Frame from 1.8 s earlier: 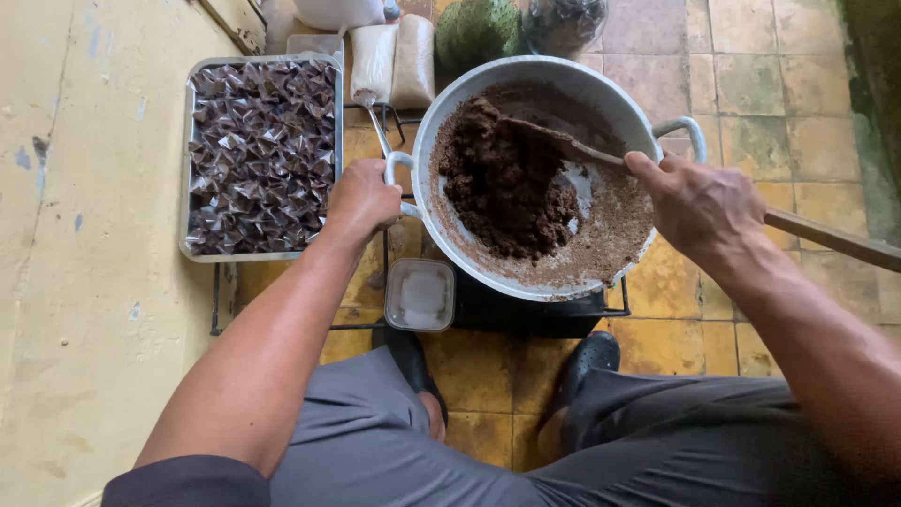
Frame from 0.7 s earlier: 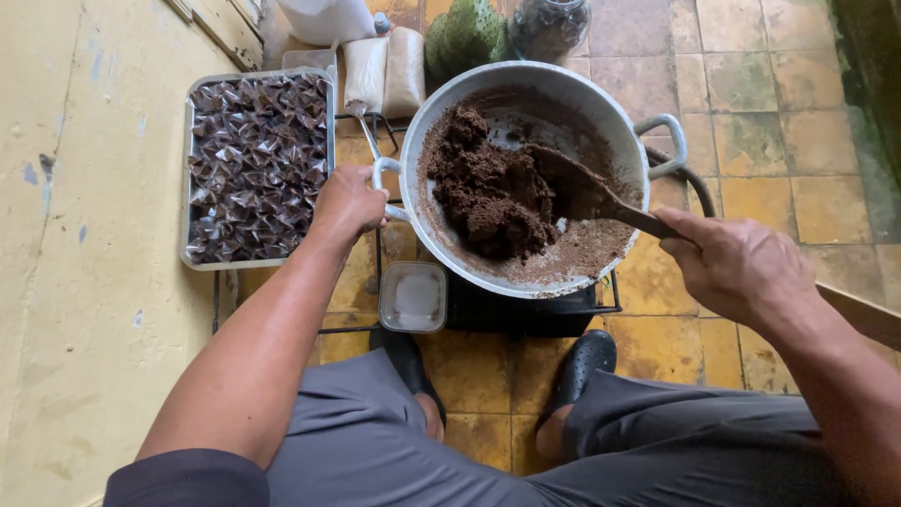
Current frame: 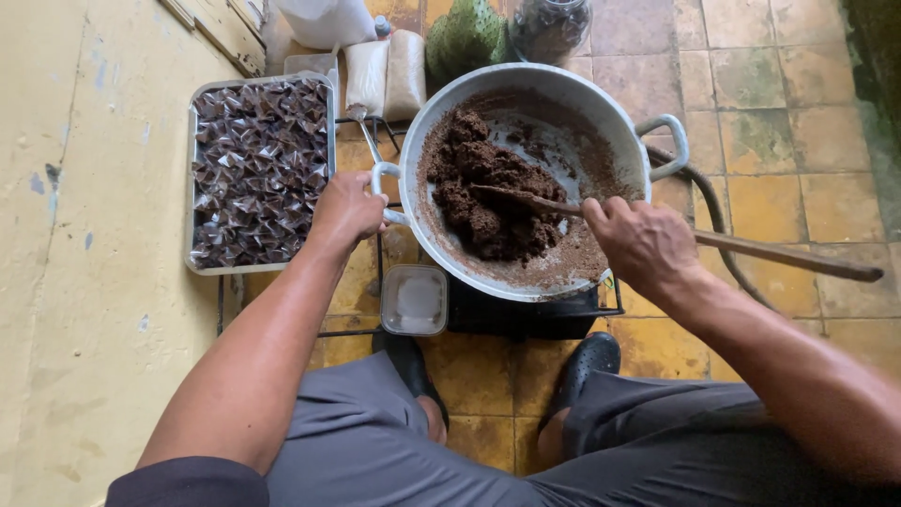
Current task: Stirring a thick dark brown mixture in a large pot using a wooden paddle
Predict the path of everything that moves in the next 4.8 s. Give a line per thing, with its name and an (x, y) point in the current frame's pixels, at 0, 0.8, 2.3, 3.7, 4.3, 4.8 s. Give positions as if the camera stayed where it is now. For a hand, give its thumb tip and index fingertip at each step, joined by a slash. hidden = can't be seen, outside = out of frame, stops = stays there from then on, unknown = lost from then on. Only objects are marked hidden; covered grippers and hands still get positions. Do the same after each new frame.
long wooden paddle: (577, 210) (559, 222) (643, 201) (558, 203) (617, 231) (669, 215)
left hand: (385, 202)/(384, 191) (389, 207)/(382, 206) (363, 211)/(366, 214) (384, 212)/(389, 212) (379, 210)/(383, 189) (373, 206)/(386, 197)
right hand: (613, 219)/(599, 206) (614, 236)/(570, 212) (684, 204)/(659, 193) (576, 214)/(565, 201) (635, 227)/(640, 234) (699, 214)/(704, 239)

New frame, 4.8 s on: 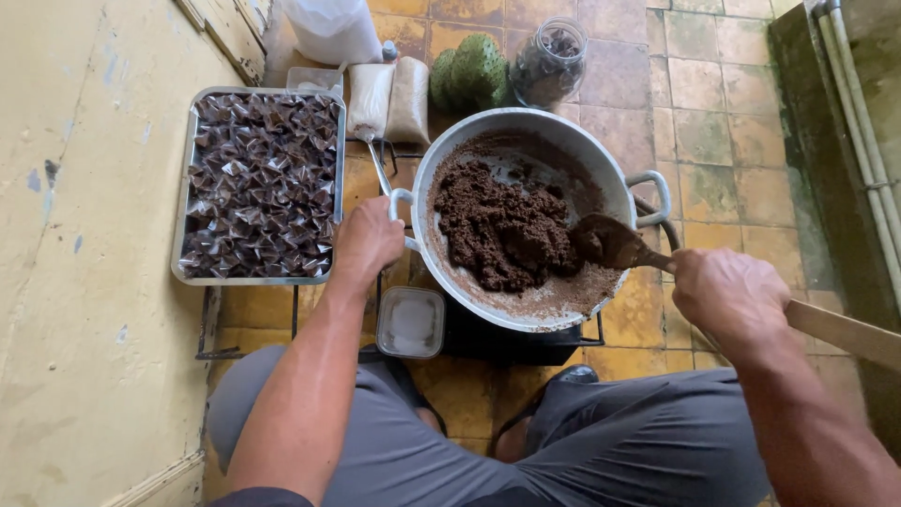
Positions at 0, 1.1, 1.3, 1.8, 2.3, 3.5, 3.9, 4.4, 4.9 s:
long wooden paddle: (663, 262) (574, 239) (576, 256) (541, 203) (587, 263) (548, 261) (615, 287) (605, 265) (610, 255)
left hand: (386, 226)/(398, 219) (407, 224)/(404, 211) (408, 224)/(406, 212) (406, 224)/(403, 209) (403, 224)/(403, 214) (398, 225)/(395, 222) stops
right hand: (691, 264)/(691, 286) (613, 253)/(588, 233) (622, 271)/(588, 245) (577, 221)/(554, 200) (630, 278)/(595, 250) (592, 277)/(564, 254) (667, 294)/(639, 270) (636, 266)/(618, 243) (655, 261)/(640, 246)

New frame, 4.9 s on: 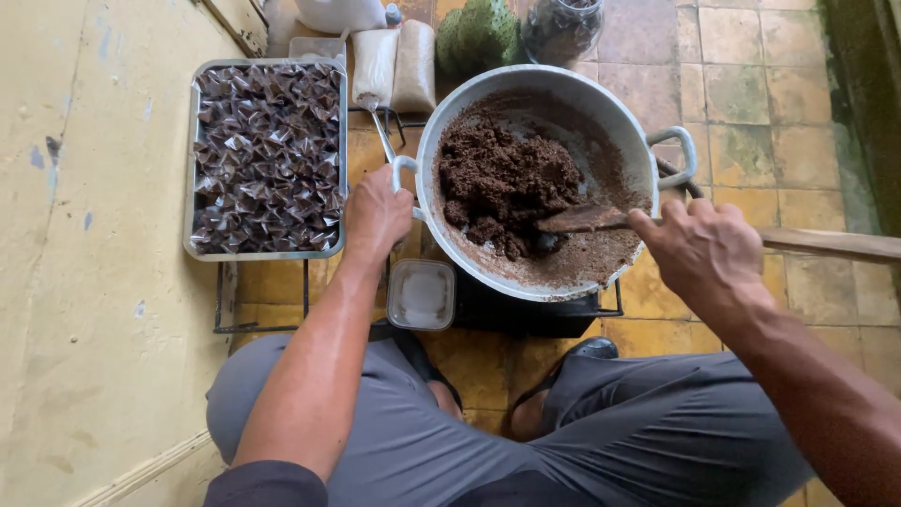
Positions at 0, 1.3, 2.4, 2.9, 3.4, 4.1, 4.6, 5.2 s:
long wooden paddle: (622, 220) (560, 240) (552, 225) (596, 222) (559, 215) (590, 175) (638, 221) (629, 198)
left hand: (395, 194)/(397, 194) (400, 193)/(403, 183) (393, 194)/(396, 174) (394, 193)/(397, 177) (395, 193)/(397, 176) (401, 190)/(403, 178) (390, 190)/(399, 171) (394, 195)/(405, 170)
right hand: (671, 225)/(655, 209) (596, 257)/(583, 237) (603, 248)/(568, 208) (624, 248)/(609, 211) (591, 227)/(566, 204) (603, 197)/(585, 167) (668, 231)/(647, 203) (646, 212)/(637, 187)

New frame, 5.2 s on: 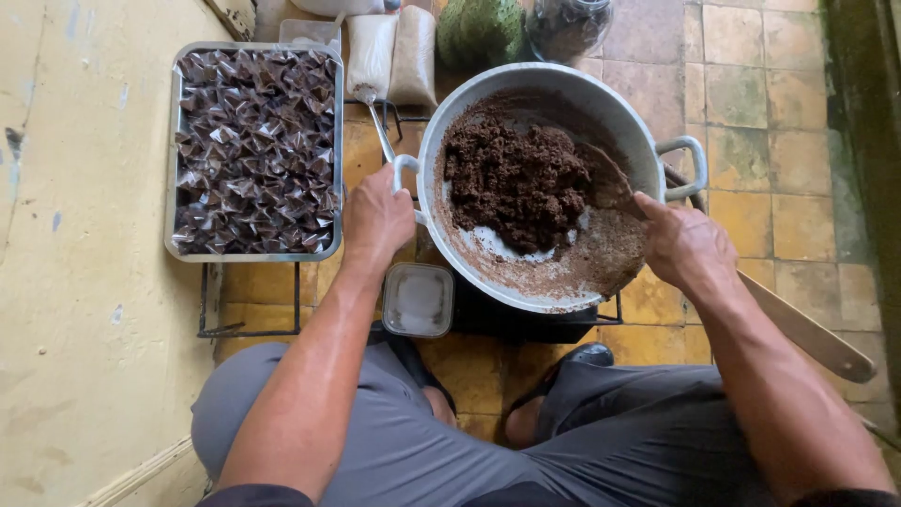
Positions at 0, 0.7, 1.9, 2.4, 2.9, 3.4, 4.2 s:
long wooden paddle: (632, 206) (579, 221) (601, 207) (633, 217) (588, 159) (586, 205) (540, 172)
right hand: (649, 221)/(641, 195) (620, 245)/(601, 213) (631, 230)/(608, 199) (670, 231)/(645, 209) (630, 178)/(608, 161) (637, 217)/(608, 197) (591, 182)/(569, 166)

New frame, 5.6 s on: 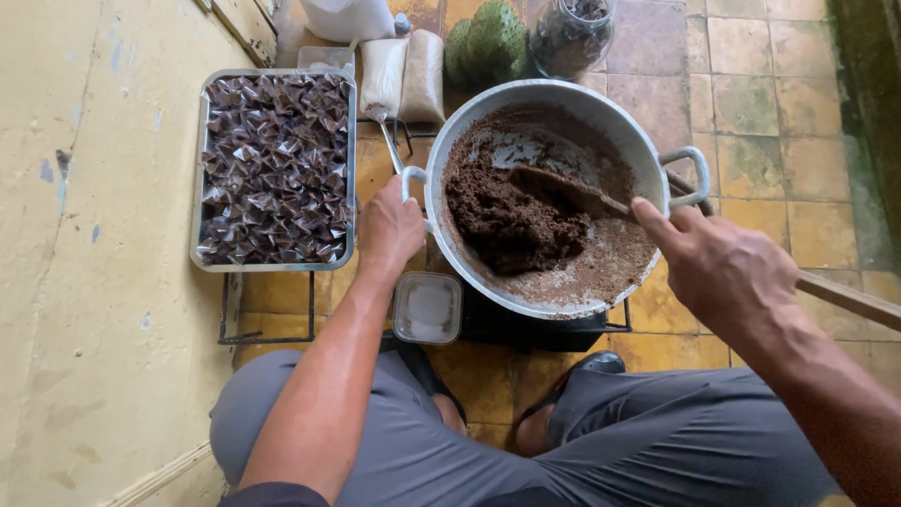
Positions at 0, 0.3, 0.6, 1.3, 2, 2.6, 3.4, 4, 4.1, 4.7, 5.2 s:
long wooden paddle: (625, 211) (621, 280) (585, 239) (627, 230) (580, 233) (584, 242) (538, 222) (630, 235) (627, 213) (587, 250) (572, 178)
right hand: (685, 238)/(646, 196) (671, 298)/(636, 258) (628, 256)/(606, 230) (666, 253)/(633, 217) (627, 254)/(595, 227) (612, 255)/(595, 229) (566, 230)/(543, 214) (651, 249)/(642, 239) (649, 224)/(634, 216) (608, 262)/(595, 252) (579, 196)/(576, 177)

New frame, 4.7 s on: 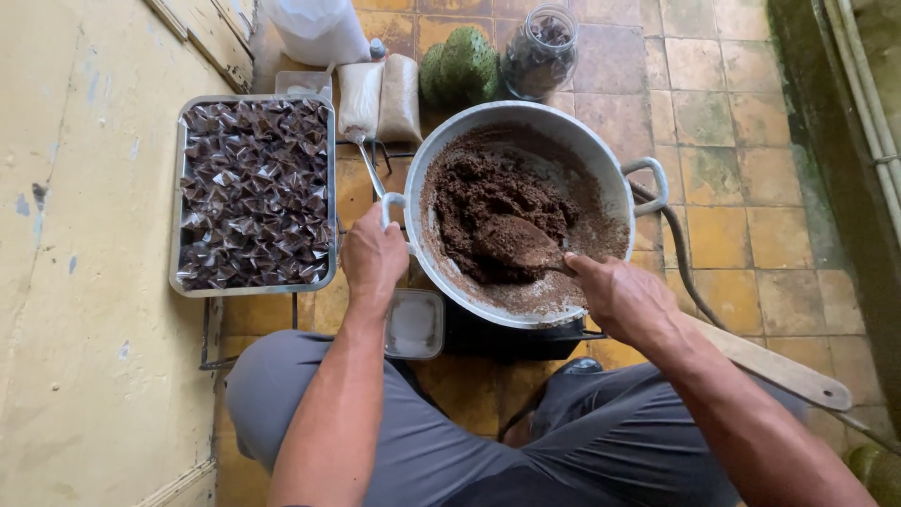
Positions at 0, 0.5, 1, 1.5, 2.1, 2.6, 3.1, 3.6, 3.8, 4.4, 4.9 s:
long wooden paddle: (563, 263) (546, 195) (552, 264) (646, 301) (678, 324) (711, 317) (666, 284) (661, 306) (678, 307) (744, 313) (681, 236)
left hand: (392, 227)/(382, 209) (389, 227)/(389, 205) (387, 225)/(398, 204) (384, 222)/(386, 198) (382, 221)/(386, 219) (382, 222)/(384, 212) (380, 217)/(390, 227) (380, 219)/(387, 221) (379, 219)/(386, 220) (378, 217)/(389, 226) (378, 215)/(390, 212)
right hand: (582, 274)/(570, 265) (553, 212)/(549, 194) (576, 288)/(562, 267) (665, 320)/(657, 301) (712, 358)/(690, 318) (750, 346)/(725, 305) (683, 291)/(683, 287) (680, 316)/(687, 312) (704, 321)/(707, 309) (775, 332)/(774, 321) (724, 256)/(699, 228)

